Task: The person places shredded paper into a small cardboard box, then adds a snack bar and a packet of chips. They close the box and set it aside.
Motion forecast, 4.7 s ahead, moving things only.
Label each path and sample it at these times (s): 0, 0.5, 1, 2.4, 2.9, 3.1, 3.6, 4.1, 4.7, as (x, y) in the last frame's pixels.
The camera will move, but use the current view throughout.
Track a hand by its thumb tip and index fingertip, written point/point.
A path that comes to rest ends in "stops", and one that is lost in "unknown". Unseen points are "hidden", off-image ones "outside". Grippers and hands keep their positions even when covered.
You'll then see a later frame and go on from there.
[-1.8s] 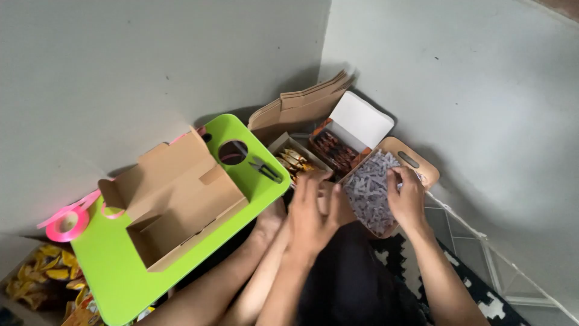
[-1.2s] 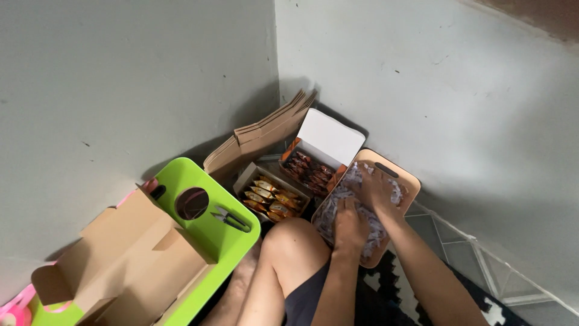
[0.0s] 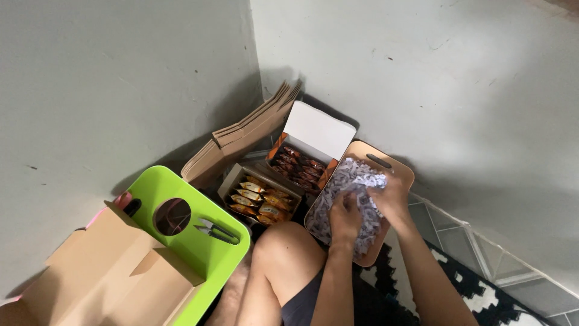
bunch of white shredded paper: (367, 187) (369, 196) (375, 194) (406, 189) (314, 222) (226, 257) (70, 319) (104, 315) outside
left hand: (350, 193)/(348, 190) (358, 197)/(355, 193) (351, 194)/(349, 190) (351, 204)/(355, 192) (254, 226)/(284, 192) (175, 307)/(186, 244) outside/(68, 309) outside/(74, 322) outside
right hand: (366, 192)/(372, 176) (362, 177)/(368, 179) (386, 180)/(393, 169) (400, 158)/(393, 168) (310, 189)/(309, 198) (233, 211)/(236, 220) (84, 304)/(81, 299) (116, 316)/(97, 295) (140, 315)/(137, 305)

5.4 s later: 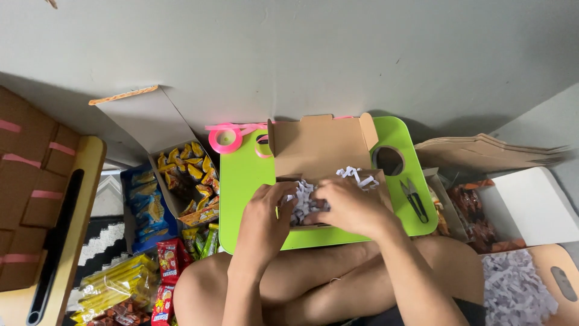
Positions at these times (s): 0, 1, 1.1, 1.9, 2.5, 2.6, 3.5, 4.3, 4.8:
bunch of white shredded paper: (312, 197) (333, 202) (334, 201) (339, 200) (333, 196) (332, 196) (313, 198) (324, 200) (311, 200)
left hand: (291, 202)/(296, 187) (310, 204)/(313, 200) (316, 208)/(316, 209) (326, 209)/(325, 202) (338, 217)/(333, 223) (335, 214)/(330, 220) (283, 209)/(292, 201) (291, 209)/(295, 195) (278, 199)/(272, 173)
right hand: (307, 220)/(325, 215) (374, 209)/(371, 199) (370, 204)/(368, 196) (379, 209)/(377, 203) (365, 212)/(365, 211) (362, 211)/(368, 213) (313, 205)/(310, 207) (356, 213)/(361, 222) (305, 214)/(302, 205)

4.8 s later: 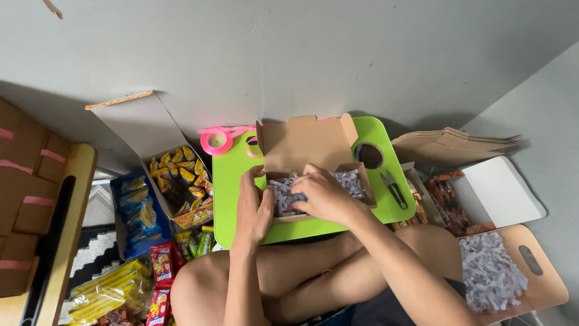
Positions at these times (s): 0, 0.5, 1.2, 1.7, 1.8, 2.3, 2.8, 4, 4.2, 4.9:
bunch of white shredded paper: (299, 192) (332, 187) (300, 195) (309, 193) (309, 193) (312, 195) (304, 195) (304, 196) (305, 194) (311, 200)
left hand: (268, 193)/(261, 169) (262, 182)/(263, 169) (268, 182)/(265, 171) (274, 192)/(266, 173) (272, 192)/(263, 174) (274, 188)/(266, 174) (273, 187)/(266, 174) (277, 196)/(270, 172) (275, 192)/(270, 172) (273, 187)/(270, 174)
right hand: (294, 206)/(290, 198) (280, 197)/(283, 196) (290, 196)/(295, 193) (344, 194)/(342, 199) (349, 191)/(342, 198) (344, 185)/(341, 186) (324, 205)/(325, 199) (329, 191)/(328, 199) (309, 202)/(315, 210) (340, 192)/(341, 202)

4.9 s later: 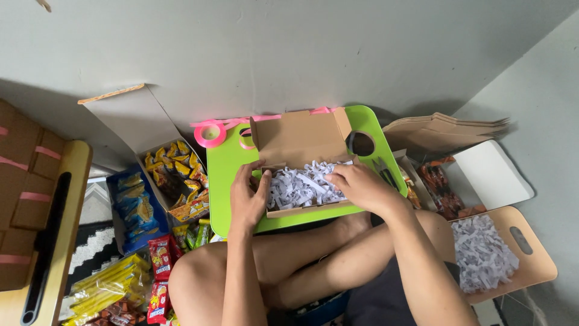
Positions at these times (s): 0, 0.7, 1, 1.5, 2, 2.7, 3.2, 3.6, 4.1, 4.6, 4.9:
bunch of white shredded paper: (305, 186) (296, 187) (294, 189) (314, 184) (310, 184) (316, 182) (313, 183) (305, 184) (316, 184) stops
left hand: (267, 174)/(265, 163) (266, 173)/(268, 168) (267, 173)/(267, 167) (293, 187)/(295, 178) (303, 193)/(298, 182) (282, 188)/(290, 187) (283, 179)/(295, 175) (250, 171)/(252, 159) (179, 189)/(181, 190) (146, 220)/(158, 217) (132, 198)/(139, 197)
right hand: (332, 176)/(334, 187) (295, 172)/(309, 172) (286, 175)/(296, 177) (335, 186)/(324, 173) (318, 193)/(308, 173) (339, 178)/(336, 176) (328, 180)/(327, 182) (334, 177)/(336, 181) (311, 163)/(323, 176) (186, 191)/(189, 195) (188, 196)/(186, 192)

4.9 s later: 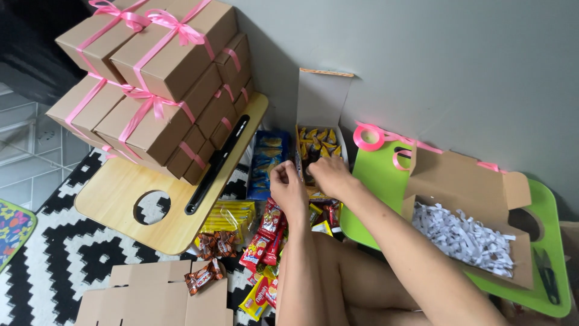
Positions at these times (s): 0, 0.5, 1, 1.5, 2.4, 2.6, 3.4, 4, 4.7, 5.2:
cartoon-printed snack bar: hidden (321, 151) (331, 141) (400, 146) (566, 247) (561, 247) (512, 238) (511, 240) (504, 238) (494, 237)
left hand: (288, 163)/(290, 165) (296, 168)/(296, 158) (300, 158)/(306, 155) (356, 170)/(356, 160) (504, 242)/(498, 219) (498, 238)/(489, 219) (447, 231)/(443, 202) (444, 230)/(443, 204) (439, 226)/(436, 202) (443, 223)/(434, 201)
right hand: (319, 182)/(319, 178) (335, 137)/(336, 142) (352, 135)/(356, 123) (401, 139)/(408, 119) (532, 251)/(546, 226) (521, 256)/(529, 235) (498, 246)/(495, 228) (499, 242)/(493, 232) (493, 236)/(487, 236) (490, 236)/(486, 231)

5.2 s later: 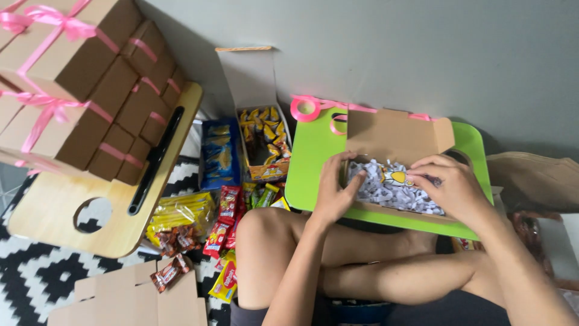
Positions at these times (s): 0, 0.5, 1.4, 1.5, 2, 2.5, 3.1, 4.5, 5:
cartoon-printed snack bar: (405, 177) (391, 187) stops
yellow Nabati snack packet: hidden hidden hidden hidden hidden hidden (212, 204) (246, 178) (235, 195)
clear bag of yellow snack sticks: (181, 214) (181, 214) (179, 214) (177, 214) (183, 209) (219, 202) hidden hidden hidden
left hand: (363, 174)/(356, 156) (240, 175)/(236, 165) (188, 244)/(186, 236) (190, 239)/(186, 216) (194, 218)/(199, 207) (204, 225)/(190, 198) (208, 208)/(194, 197) (253, 218)/(219, 178) (221, 223)/(215, 222)
right hand: (411, 179)/(407, 175) (385, 160)/(382, 155) (287, 221)/(279, 218) (285, 225)/(278, 222) (278, 238)/(270, 232) (272, 228)/(263, 211) (245, 214)/(236, 198) (267, 159)/(268, 158) (230, 179)/(237, 176)

